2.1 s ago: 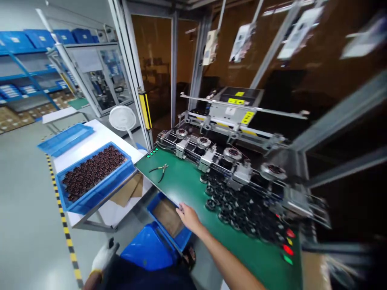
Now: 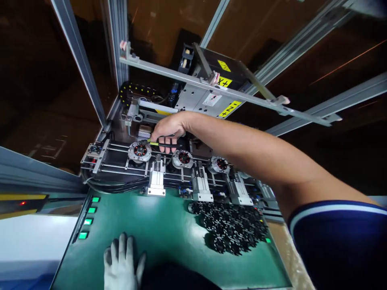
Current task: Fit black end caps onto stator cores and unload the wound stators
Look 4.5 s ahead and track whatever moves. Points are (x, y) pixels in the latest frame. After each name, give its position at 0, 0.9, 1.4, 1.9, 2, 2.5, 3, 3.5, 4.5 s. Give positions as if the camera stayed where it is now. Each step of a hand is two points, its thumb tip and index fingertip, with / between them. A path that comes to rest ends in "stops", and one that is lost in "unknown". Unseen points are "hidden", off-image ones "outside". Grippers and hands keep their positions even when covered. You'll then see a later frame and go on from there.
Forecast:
wire cutters with black and yellow handles: (158, 144) (156, 141) (150, 144) (155, 145) (157, 146) (211, 151) (207, 151) (207, 152) (201, 153)
right hand: (152, 142)/(153, 141) (149, 142)/(155, 145) (139, 124)/(145, 136) unknown

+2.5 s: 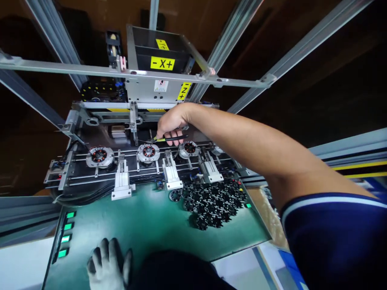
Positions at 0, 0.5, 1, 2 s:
wire cutters with black and yellow handles: (165, 139) (164, 141) (164, 141) (157, 144)
left hand: (126, 251)/(112, 240) (125, 252)/(112, 240) (126, 256)/(120, 240) (127, 254)/(120, 239)
right hand: (154, 141)/(163, 145) (154, 141)/(163, 146) (155, 142)/(164, 148) (146, 146)/(155, 149)

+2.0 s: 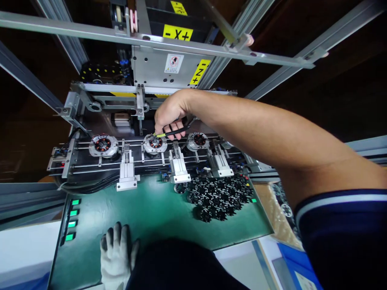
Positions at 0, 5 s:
wire cutters with black and yellow handles: (166, 135) (260, 131)
right hand: (153, 136)/(164, 140) (247, 131)/(257, 132)

